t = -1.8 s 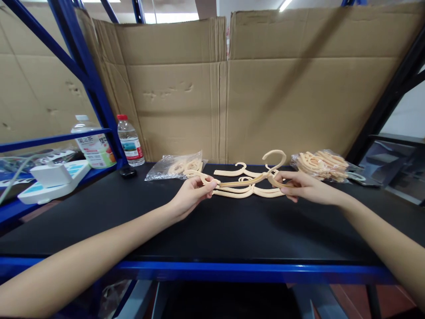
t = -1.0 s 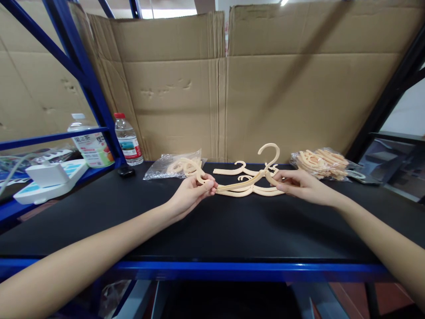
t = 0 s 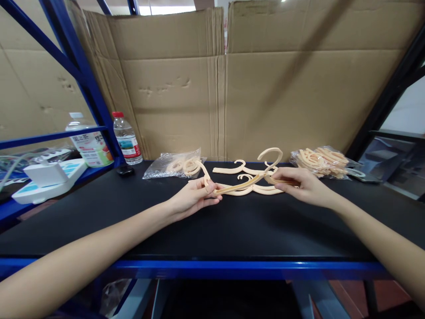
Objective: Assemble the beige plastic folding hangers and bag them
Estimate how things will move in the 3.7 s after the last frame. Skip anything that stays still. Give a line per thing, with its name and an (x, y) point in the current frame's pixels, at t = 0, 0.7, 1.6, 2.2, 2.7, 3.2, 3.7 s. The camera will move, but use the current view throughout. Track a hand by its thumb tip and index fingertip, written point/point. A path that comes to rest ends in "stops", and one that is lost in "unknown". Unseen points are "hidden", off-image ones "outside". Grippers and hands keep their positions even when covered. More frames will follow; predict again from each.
beige plastic folding hanger: (264, 174) (263, 173) (262, 175) (256, 171) (261, 158) (250, 188) (252, 192)
beige hanger end piece: (204, 171) (203, 170) (201, 171) (194, 175) (201, 169) (196, 197) (200, 192)
left hand: (220, 184)/(220, 189) (217, 185)/(218, 188) (216, 189)/(208, 186) (214, 181)/(210, 182) (222, 187)/(220, 195) (232, 237)/(247, 227) (231, 236)/(244, 221)
right hand: (275, 185)/(274, 187) (275, 182)/(272, 183) (274, 184)/(268, 184) (271, 184)/(266, 184) (274, 175)/(270, 174) (267, 194)/(266, 197) (273, 198)/(271, 201)

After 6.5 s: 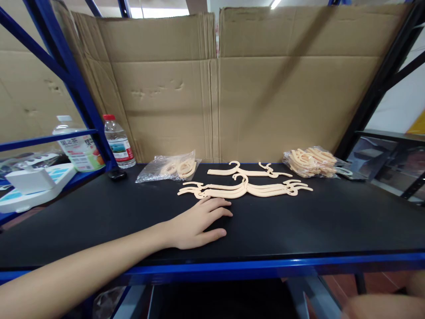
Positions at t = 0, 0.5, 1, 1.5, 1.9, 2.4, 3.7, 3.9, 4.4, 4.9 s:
beige plastic folding hanger: (236, 171) (236, 171) (236, 171) (236, 171) (236, 171) (236, 171) (247, 155) (248, 165) (253, 165) (251, 168)
beige hanger end piece: (266, 167) (266, 167) (266, 167) (267, 167) (265, 160) (222, 190) (188, 166) (187, 176) stops
left hand: (225, 233)/(235, 219) (224, 232)/(235, 218) (226, 229)/(236, 219) (231, 225)/(235, 219) (230, 223)/(238, 217) (231, 198)/(233, 193) (208, 174)/(203, 174) (205, 179)/(201, 182) (205, 182)/(199, 185) (207, 187)/(199, 187)

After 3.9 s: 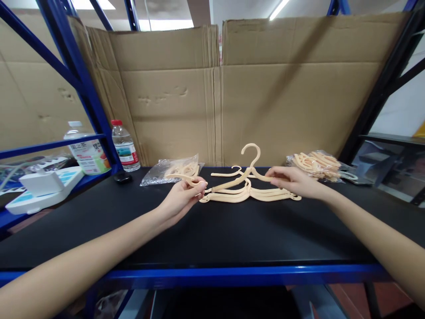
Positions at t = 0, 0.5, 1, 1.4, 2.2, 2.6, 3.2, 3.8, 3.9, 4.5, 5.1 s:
beige plastic folding hanger: (251, 169) (257, 169) (255, 172) (254, 175) (247, 166) (251, 165) (251, 196) (253, 197) (253, 197) (252, 191) (253, 189)
beige hanger end piece: (191, 180) (191, 177) (193, 179) (192, 183) (187, 184) (200, 196) (191, 203) (201, 197) hidden hidden hidden
left hand: (209, 183)/(205, 185) (209, 185)/(203, 188) (210, 190)/(202, 191) (209, 193)/(200, 191) (208, 189)/(200, 188) (226, 236)/(229, 230) (226, 235)/(230, 234) (228, 235)/(236, 213) (228, 234)/(234, 206) (222, 224)/(224, 196) (222, 222)/(222, 194)
right hand: (269, 179)/(266, 181) (271, 180)/(267, 180) (270, 180)/(266, 179) (270, 181)/(266, 181) (268, 181)/(261, 178) (270, 179)/(267, 180) (271, 203)/(272, 203) (272, 201)/(271, 198) (265, 197)/(262, 189) (253, 196)/(253, 183) (254, 194)/(252, 183)

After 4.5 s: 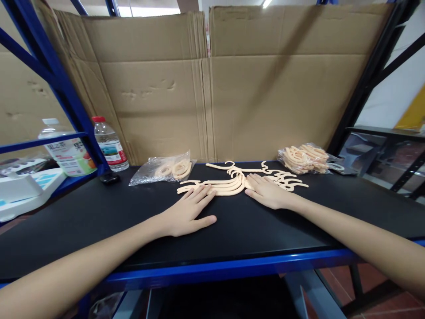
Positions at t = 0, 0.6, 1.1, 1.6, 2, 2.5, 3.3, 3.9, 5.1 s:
beige plastic folding hanger: (233, 168) (233, 168) (233, 168) (233, 168) (233, 168) (233, 168) (233, 168) (236, 168) (259, 151)
beige hanger end piece: (264, 166) (264, 166) (264, 166) (264, 166) (265, 165) (268, 166) (220, 172) (199, 191) (183, 181)
left hand: (214, 220)/(217, 192) (215, 218)/(214, 190) (216, 220)/(226, 205) (215, 222)/(227, 213) (215, 222)/(227, 213) (215, 221)/(228, 214) (218, 197)/(222, 190) (212, 191)/(206, 194) (205, 190)/(198, 181)
right hand: (245, 191)/(246, 178) (247, 189)/(244, 178) (247, 189)/(246, 178) (255, 177)/(252, 168) (267, 161)/(269, 163) (263, 165)/(266, 164) (222, 174)/(222, 177) (230, 166)/(231, 170) (258, 151)/(255, 154)

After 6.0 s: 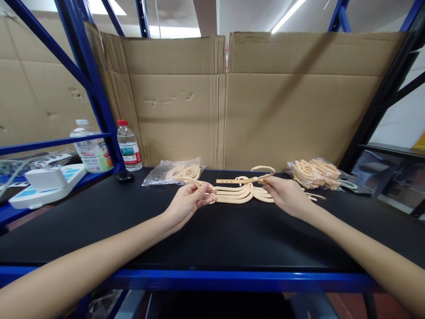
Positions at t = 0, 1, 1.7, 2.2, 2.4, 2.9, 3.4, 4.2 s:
beige plastic folding hanger: (252, 192) (252, 192) (252, 192) (252, 192) (252, 192) (252, 192) (252, 192) (249, 184)
beige plastic folding hanger: (253, 196) (253, 196) (253, 196) (253, 196) (253, 196) (253, 196) (253, 196) (250, 186)
beige plastic folding hanger: (258, 179) (261, 185) (260, 188) (257, 188) (257, 184) (260, 175) (253, 198) (250, 189)
beige hanger end piece: (199, 185) (198, 182) (197, 183) (195, 185) (193, 185) (200, 187) (199, 203) hidden
left hand: (212, 185)/(212, 188) (214, 197)/(206, 194) (214, 200)/(204, 196) (212, 202)/(203, 195) (214, 197)/(204, 194) (227, 208)/(224, 218) (231, 241)/(244, 221) (226, 194)/(226, 184)
right hand: (266, 185)/(261, 185) (269, 189)/(265, 192) (266, 192)/(260, 194) (263, 194)/(260, 199) (263, 191)/(263, 196) (265, 183)/(266, 189) (257, 200)/(262, 208) (252, 190)/(257, 182)

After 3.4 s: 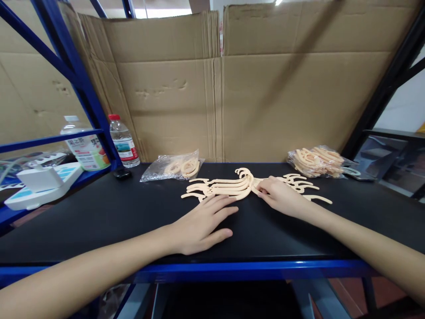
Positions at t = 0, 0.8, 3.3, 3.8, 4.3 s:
beige plastic folding hanger: (250, 184) (248, 175) stops
beige plastic folding hanger: (252, 187) (249, 177) stops
beige plastic folding hanger: (253, 189) (250, 180) stops
beige plastic folding hanger: (248, 182) (247, 173) stops
left hand: (232, 233)/(244, 212) (225, 187)/(226, 176) (224, 184)/(225, 181) stops
right hand: (258, 191)/(263, 198) (251, 181)/(257, 173) unknown

